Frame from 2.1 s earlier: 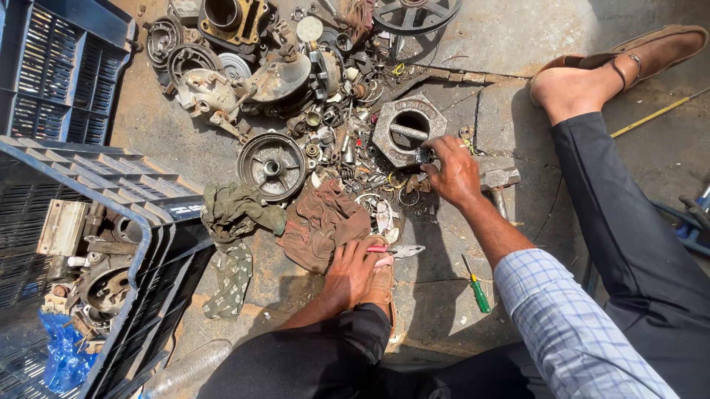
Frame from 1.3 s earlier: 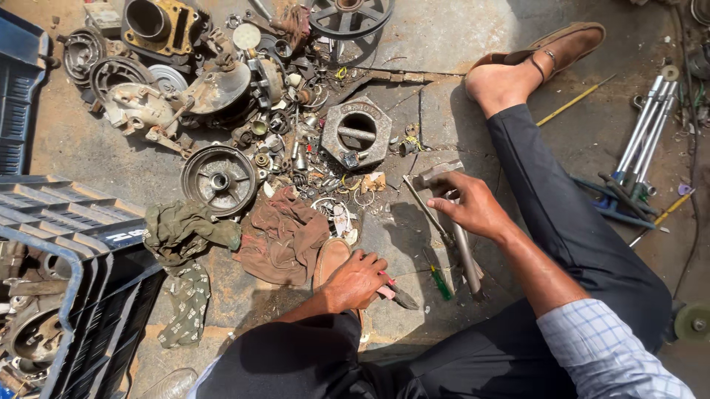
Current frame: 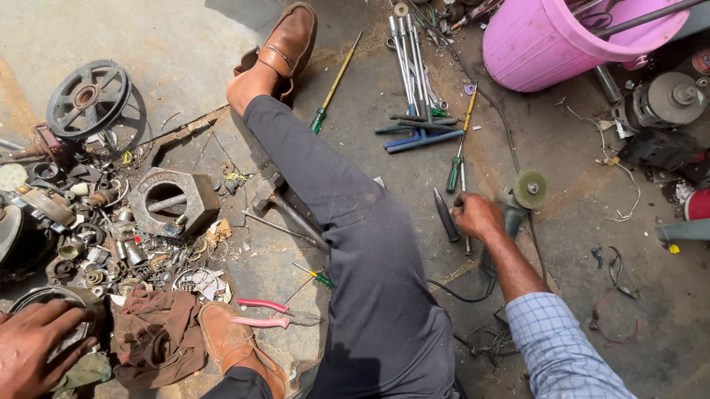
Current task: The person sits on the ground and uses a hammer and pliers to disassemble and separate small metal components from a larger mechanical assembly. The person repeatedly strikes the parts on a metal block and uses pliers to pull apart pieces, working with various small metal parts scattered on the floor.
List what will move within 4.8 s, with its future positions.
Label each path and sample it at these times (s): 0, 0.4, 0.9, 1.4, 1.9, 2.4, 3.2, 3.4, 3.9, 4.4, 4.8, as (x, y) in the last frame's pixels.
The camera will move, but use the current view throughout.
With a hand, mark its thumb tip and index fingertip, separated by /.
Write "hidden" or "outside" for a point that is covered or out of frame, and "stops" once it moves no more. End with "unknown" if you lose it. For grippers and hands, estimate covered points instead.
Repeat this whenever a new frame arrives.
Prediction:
steel chisel with blue paint: (379, 183) (396, 214) (437, 148) (249, 150) (179, 204) (173, 210) (163, 205) (159, 202) (135, 206) (138, 202) (143, 204)
heavy steel hammer: (293, 213) (293, 213) (293, 213) (293, 213) (293, 213) (293, 213) (293, 213) (293, 213) (293, 213) (274, 223) (284, 224)
left hand: (93, 342)/(92, 314) (90, 353)/(90, 313) (71, 326)/(77, 300) (94, 254)/(108, 231) (153, 232)/(119, 207) (147, 228)/(127, 209) (153, 230)/(132, 214) (152, 237)/(128, 212) (118, 221)/(80, 181) (129, 195)/(128, 196) (137, 190)/(130, 191)
right hand: (452, 211)/(458, 203) (402, 243)/(416, 234) (425, 163)/(440, 149) (208, 154)/(211, 159) (151, 222)/(151, 205) (145, 229)/(145, 212) (133, 223)/(138, 212) (126, 223)/(133, 211) (109, 232)/(100, 213) (256, 207)/(278, 181) (274, 229)/(292, 215)

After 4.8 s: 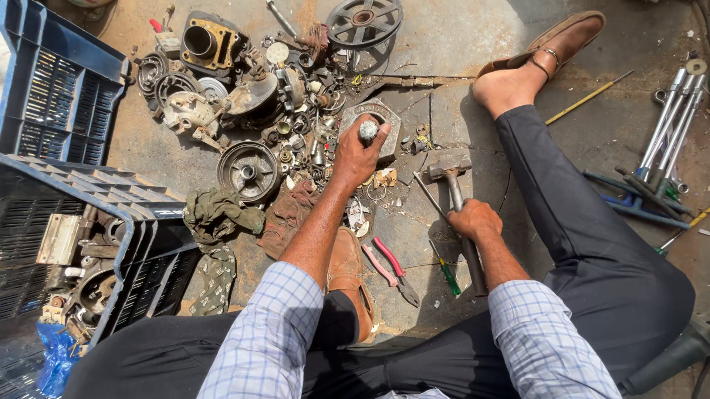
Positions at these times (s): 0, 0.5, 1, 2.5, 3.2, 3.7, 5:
steel chisel with blue paint: (367, 133) (389, 143) (403, 143) (369, 124) (376, 59) outside (372, 106)
heavy steel hammer: (460, 214) (466, 210) (465, 210) (437, 138) (477, 171) (470, 187) (456, 163)
left hand: (394, 123)/(377, 119) (397, 153)/(394, 121) (404, 154)/(407, 122) (364, 140)/(366, 104) (367, 83)/(374, 74) (384, 7)/outside (376, 120)/(370, 99)
right hand: (447, 212)/(464, 210) (459, 210)/(463, 214) (460, 207)/(461, 208) (436, 143)/(449, 171) (474, 165)/(467, 187) (468, 177)/(465, 198) (452, 159)/(447, 180)

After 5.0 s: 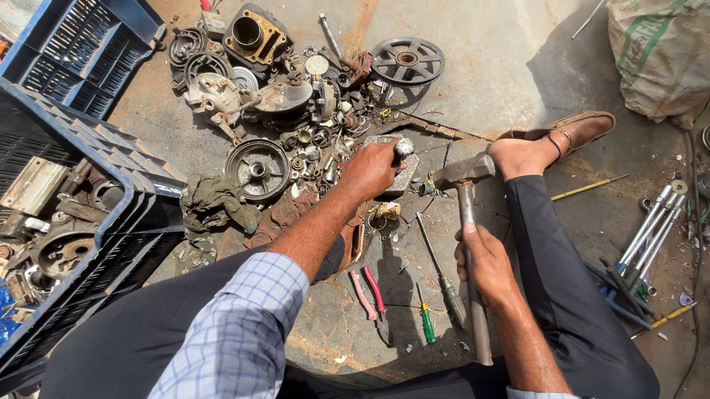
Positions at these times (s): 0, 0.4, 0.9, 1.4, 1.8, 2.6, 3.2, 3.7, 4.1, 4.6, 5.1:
steel chisel with blue paint: (401, 152) (407, 154) (404, 157) (392, 153) (383, 157) (379, 153) (380, 153) (373, 154) (373, 155) (387, 167) (384, 168)
heavy steel hammer: (469, 227) (559, 148) (594, 180) (545, 174) (450, 204) (489, 222) (480, 222) (478, 212) (466, 227) (485, 214) (457, 209)
left hand: (401, 166)/(400, 145) (392, 165)/(402, 145) (393, 169)/(405, 137) (399, 165)/(394, 140) (389, 168)/(385, 150) (393, 163)/(384, 159) (394, 166)/(384, 163) (388, 166)/(380, 160) (389, 165)/(379, 161) (400, 177)/(386, 150) (386, 175)/(391, 151)
right hand: (468, 223)/(456, 240) (538, 175)/(520, 178) (584, 214)/(552, 206) (536, 212)/(511, 216) (447, 206)/(452, 227) (488, 224)/(476, 243) (478, 225)/(469, 245) (475, 219)/(469, 238) (462, 231)/(466, 255) (478, 224)/(489, 214) (449, 215)/(472, 220)

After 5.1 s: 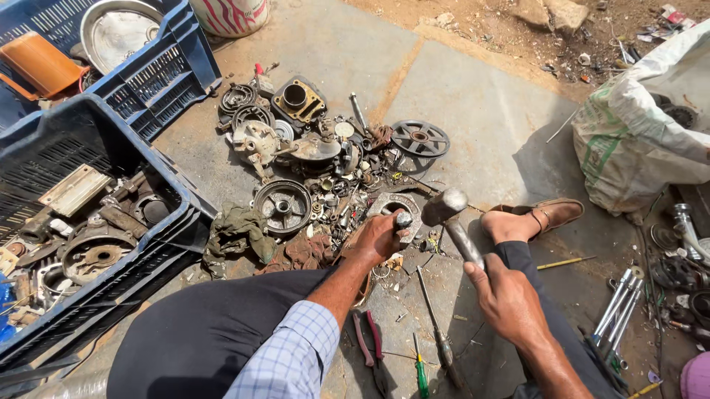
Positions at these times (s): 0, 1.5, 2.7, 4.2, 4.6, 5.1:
heavy steel hammer: (472, 257) (487, 291) (632, 262) (489, 299) (490, 299) (499, 303)
right hand: (466, 260)/(483, 268) (487, 293)/(477, 312) (610, 285)/(580, 273) (487, 296)/(476, 314) (490, 301)/(476, 317) (498, 302)/(483, 317)

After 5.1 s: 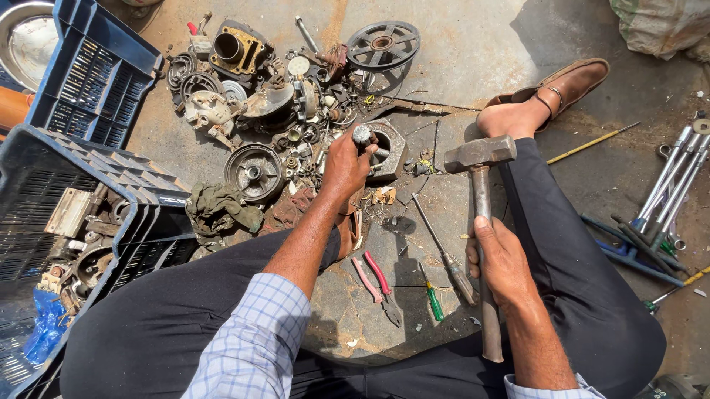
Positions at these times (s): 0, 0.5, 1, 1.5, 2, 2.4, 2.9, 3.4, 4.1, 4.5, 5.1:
steel chisel with blue paint: (363, 140) (360, 141) (364, 141) (364, 133) (355, 134) (372, 147) (350, 133) (328, 120) (422, 240) stops
heavy steel hammer: (484, 219) (478, 219) (468, 216) (446, 89) (432, 120) (407, 168) (406, 204) (471, 202) (479, 239) (478, 240) (481, 251)
left hand: (375, 147)/(370, 135) (373, 150)/(369, 140) (377, 150)/(366, 130) (380, 146)/(366, 127) (382, 136)/(370, 131) (382, 153)/(390, 129) (380, 171)/(393, 153) (355, 125)/(358, 132) (394, 159)/(382, 135) (379, 155)/(371, 139) (451, 161)/(459, 142)
right hand: (480, 219)/(469, 239) (475, 221)/(463, 242) (465, 216)/(460, 239) (458, 133)/(451, 125) (459, 143)/(449, 159) (420, 173)/(439, 196) (409, 207)/(431, 223) (454, 211)/(464, 222) (465, 240)/(480, 249) (467, 238)/(477, 250) (473, 203)/(483, 196)

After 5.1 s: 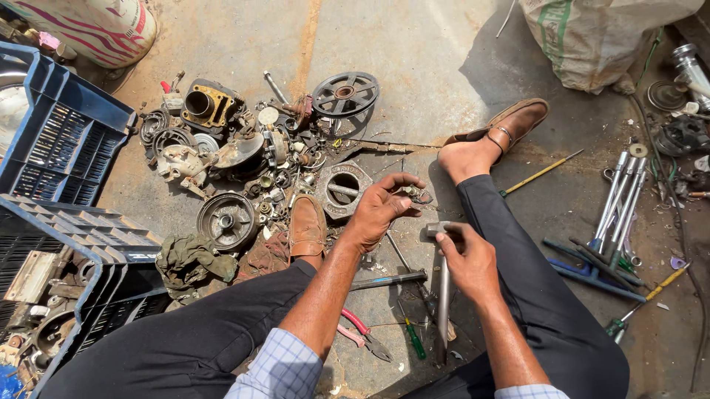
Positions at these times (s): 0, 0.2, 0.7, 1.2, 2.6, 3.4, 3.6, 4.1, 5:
small dark metal fitting: (406, 194) (446, 210) (464, 225) (474, 227) (478, 233) (484, 227) (484, 233) (480, 230) (482, 226)
left hand: (411, 200)/(417, 182) (438, 214)/(447, 192) (455, 231)/(462, 212) (460, 227)/(458, 216) (467, 236)/(467, 220) (503, 260)/(487, 213) (496, 254)/(484, 218) (485, 251)/(480, 225) (485, 244)/(473, 218)
right hand: (439, 238)/(448, 229) (446, 225)/(458, 201) (461, 233)/(478, 212) (468, 237)/(490, 229) (460, 251)/(483, 216) (495, 236)/(494, 221) (494, 237)/(491, 223) (494, 237)/(484, 223) (493, 233)/(486, 214)

